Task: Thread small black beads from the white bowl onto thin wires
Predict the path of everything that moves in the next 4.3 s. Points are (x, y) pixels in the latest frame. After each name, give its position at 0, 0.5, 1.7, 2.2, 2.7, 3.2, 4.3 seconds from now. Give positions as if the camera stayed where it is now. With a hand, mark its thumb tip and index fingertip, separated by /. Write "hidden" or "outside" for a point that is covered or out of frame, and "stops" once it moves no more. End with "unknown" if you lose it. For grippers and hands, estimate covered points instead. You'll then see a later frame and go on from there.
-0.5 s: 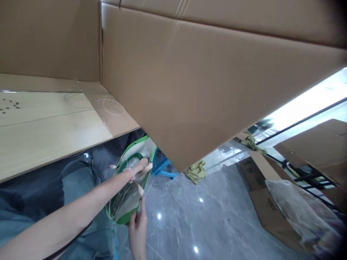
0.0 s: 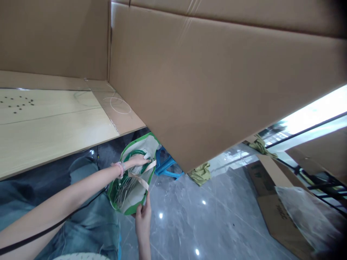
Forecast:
green tote bag: (133, 178) (137, 181) (138, 177) (144, 197) (107, 217) (41, 206) outside
large white wire coil: hidden (139, 173) (135, 166) (128, 190) (90, 225) (47, 201) (4, 197)

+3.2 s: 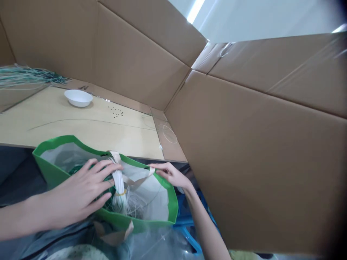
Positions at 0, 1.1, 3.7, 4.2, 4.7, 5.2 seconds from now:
green tote bag: (111, 188) (80, 176) (82, 170) (86, 172) stops
large white wire coil: (120, 188) (104, 169) (122, 143) (112, 153) stops
left hand: (108, 190)/(114, 189) (82, 170)/(96, 164) (86, 204)/(92, 187) (111, 136)/(111, 139) (116, 137)/(112, 142) (123, 133)/(109, 140)
right hand: (156, 171)/(147, 167) (133, 144)/(131, 142) (134, 123)/(134, 126) (116, 146)/(115, 141) (118, 149)/(114, 139) (120, 141)/(123, 148)

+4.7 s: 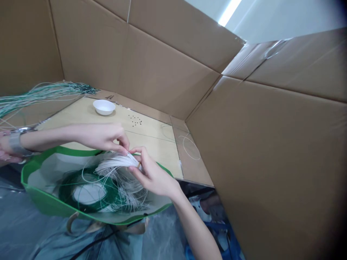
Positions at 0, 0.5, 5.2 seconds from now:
large white wire coil: (123, 172) (125, 172) (118, 200)
left hand: (130, 154)/(125, 158) (137, 150)/(122, 156) (274, 62)/(260, 80)
right hand: (131, 167)/(128, 155) (133, 158)/(136, 166) (131, 225)/(143, 218)

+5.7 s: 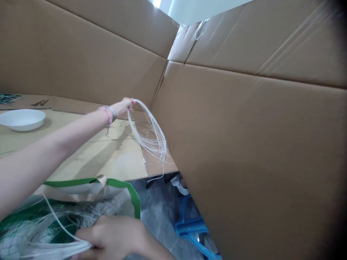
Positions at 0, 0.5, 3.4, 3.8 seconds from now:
green tote bag: (76, 213) (76, 213) (21, 248) (28, 235)
large white wire coil: (49, 242) (42, 240) (73, 211) hidden
small white wire bundle: (145, 130) (142, 140) stops
right hand: outside/(90, 252) (74, 254)/(89, 243) (96, 244)/(97, 233) (80, 204)/(87, 194)

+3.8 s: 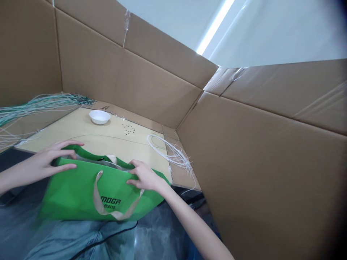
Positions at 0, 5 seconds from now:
single green wire: (114, 137) (141, 139)
left hand: (75, 163)/(77, 162) (146, 142)/(146, 142)
right hand: (127, 183)/(131, 178) (166, 145)/(167, 144)

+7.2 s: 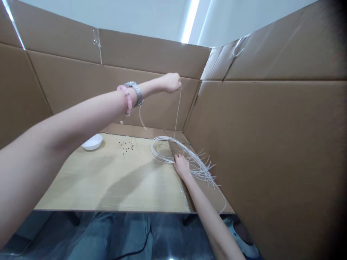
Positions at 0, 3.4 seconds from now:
single white wire: (179, 101) (119, 122)
left hand: (178, 85)/(175, 92) (42, 91)/(36, 91)
right hand: (171, 159)/(173, 156) (182, 127)/(182, 130)

